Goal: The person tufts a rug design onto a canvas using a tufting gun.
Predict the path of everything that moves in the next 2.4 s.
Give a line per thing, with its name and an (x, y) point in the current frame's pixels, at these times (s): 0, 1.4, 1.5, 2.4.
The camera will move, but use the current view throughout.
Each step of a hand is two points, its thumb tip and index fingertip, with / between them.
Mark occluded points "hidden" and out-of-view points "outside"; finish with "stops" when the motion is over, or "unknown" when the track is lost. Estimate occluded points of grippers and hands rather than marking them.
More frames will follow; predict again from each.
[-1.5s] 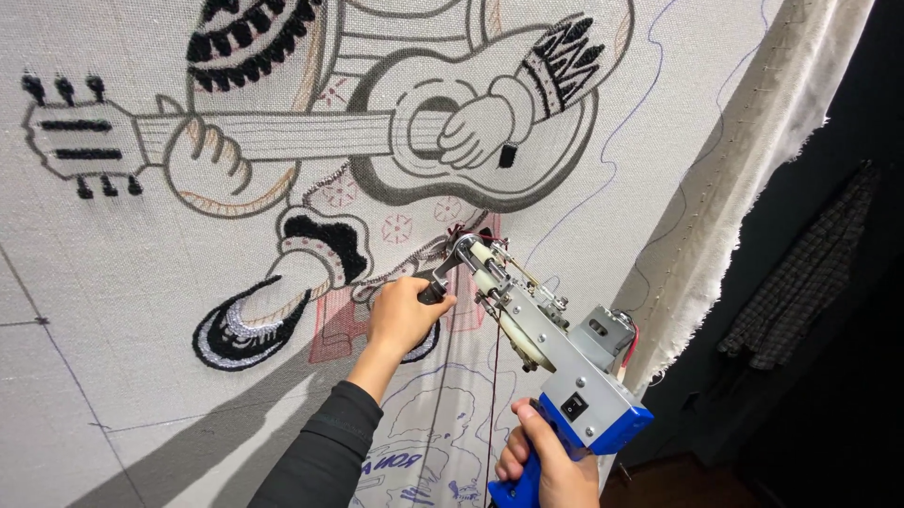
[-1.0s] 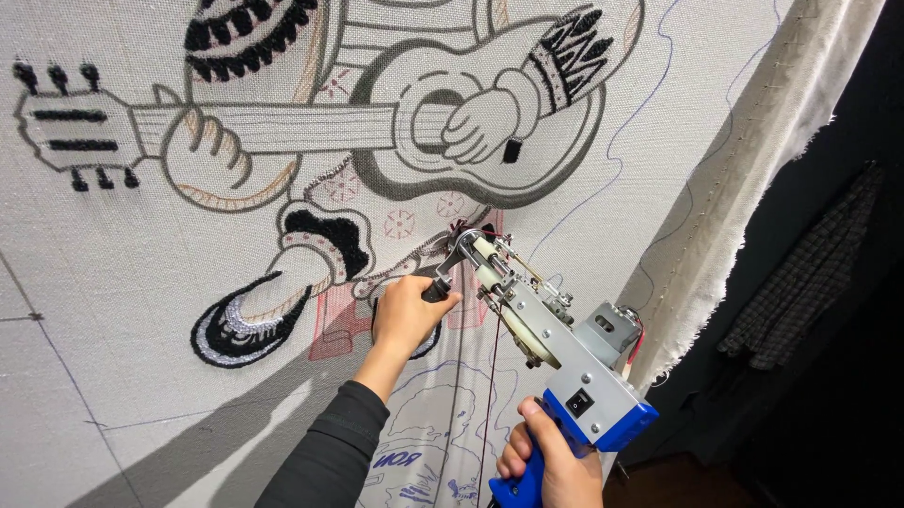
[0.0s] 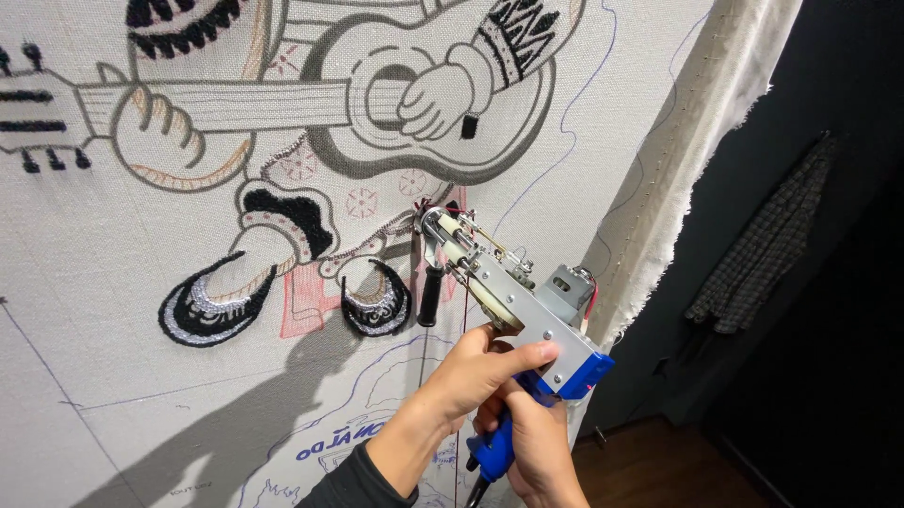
dark red yarn strand: (465, 310) (464, 357) (474, 351) (481, 351)
left hand: (545, 345)/(538, 342) (414, 279)/(404, 280) stops

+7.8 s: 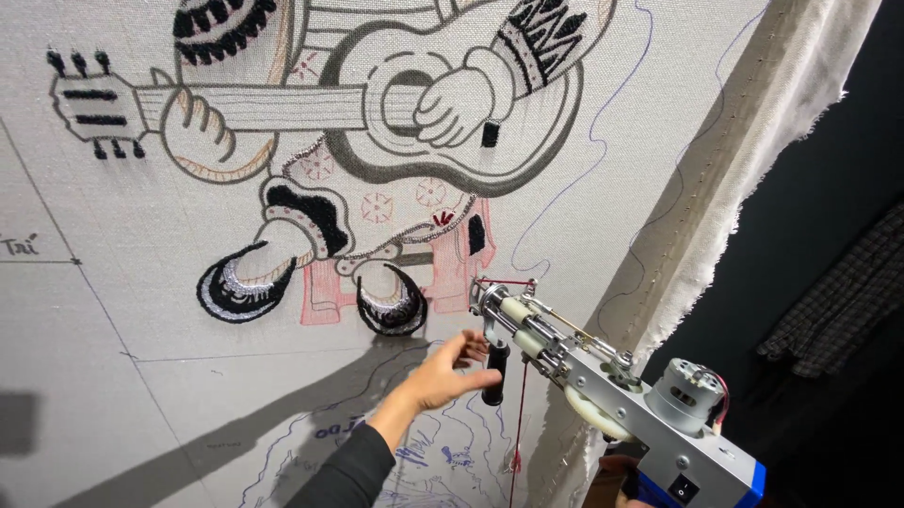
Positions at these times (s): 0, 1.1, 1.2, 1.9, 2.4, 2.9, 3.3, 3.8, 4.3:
silver and blue tufting gun: hidden (362, 305) (317, 302) (367, 363) (392, 365) (413, 373) (425, 377) (444, 404) (487, 387)
dark red yarn strand: hidden (369, 411) (343, 423) (497, 306) (487, 335) (453, 345) (459, 350) (309, 343) (344, 327)
left hand: (493, 376)/(486, 347) (292, 330)/(281, 356) (260, 345)/(251, 373) (298, 407)/(293, 440) (311, 401)/(306, 431) (329, 410)/(325, 442) (334, 412)/(329, 443) (352, 415)/(344, 447) (389, 393)/(398, 412)

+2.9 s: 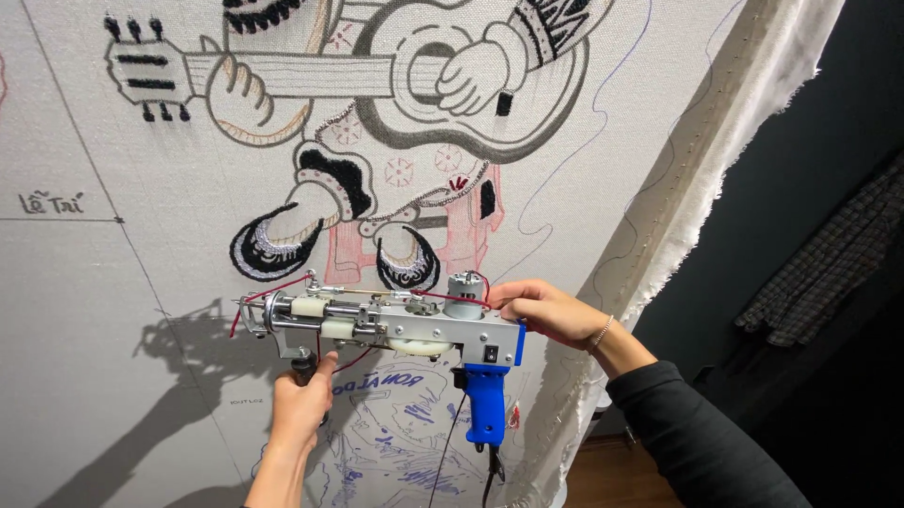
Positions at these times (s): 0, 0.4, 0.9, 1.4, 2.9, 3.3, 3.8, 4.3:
silver and blue tufting gun: (412, 327) (423, 332) (440, 358) (483, 340) (561, 325) (565, 323) (554, 310) (508, 287)
dark red yarn strand: (452, 298) (458, 303) (315, 295) (350, 278) (430, 363) (434, 360) (431, 357) (417, 343)
left hand: (332, 357)/(328, 385) (337, 359)/(332, 386) (354, 364)/(345, 392) (390, 344)/(398, 362) (479, 286)/(473, 292) (479, 284)/(472, 292) (474, 278)/(464, 288) (453, 252)/(446, 266)
right hand: (509, 309)/(481, 303) (512, 317)/(509, 323) (511, 283)/(511, 263) (527, 401)/(500, 395) (551, 382)/(551, 372) (551, 379)/(551, 367) (539, 369)/(542, 358) (489, 339)/(502, 338)

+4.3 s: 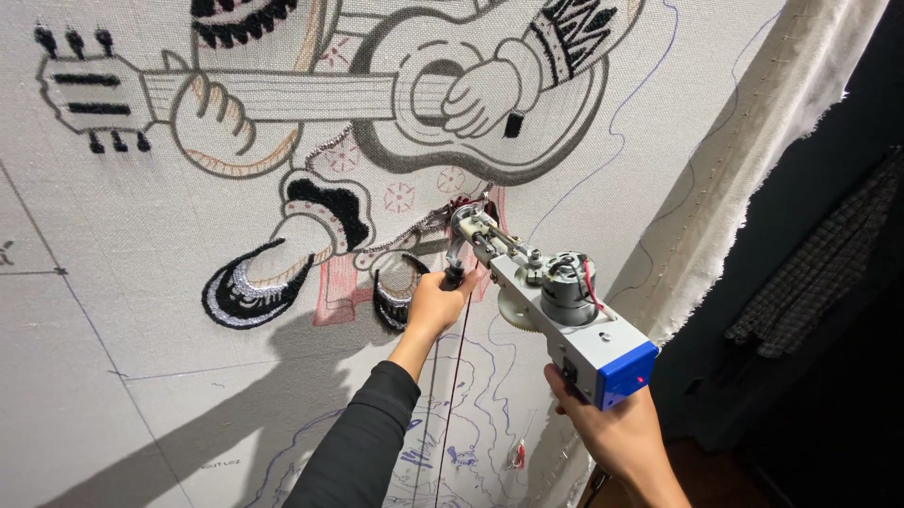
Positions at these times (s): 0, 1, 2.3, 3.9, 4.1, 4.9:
silver and blue tufting gun: (551, 310) (548, 299) (651, 348) hidden (668, 379) (671, 373)
dark red yarn strand: (455, 381) (458, 353) (497, 379) hidden (524, 413) (519, 409)
left hand: (479, 275)/(469, 290) (471, 259)/(461, 266) (523, 305)/(531, 314) (484, 265)/(487, 278) (539, 336)/(542, 322) (550, 342)/(548, 340)
right hand: (550, 375)/(560, 371) (547, 361)/(556, 356) (647, 415)/(644, 391) unknown

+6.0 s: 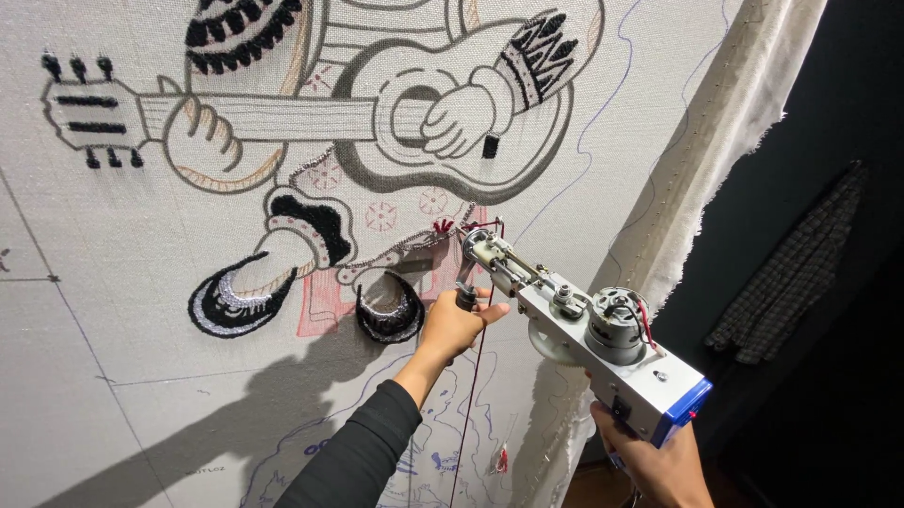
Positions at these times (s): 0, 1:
right hand: (593, 410)/(600, 386) (586, 399)/(586, 368)

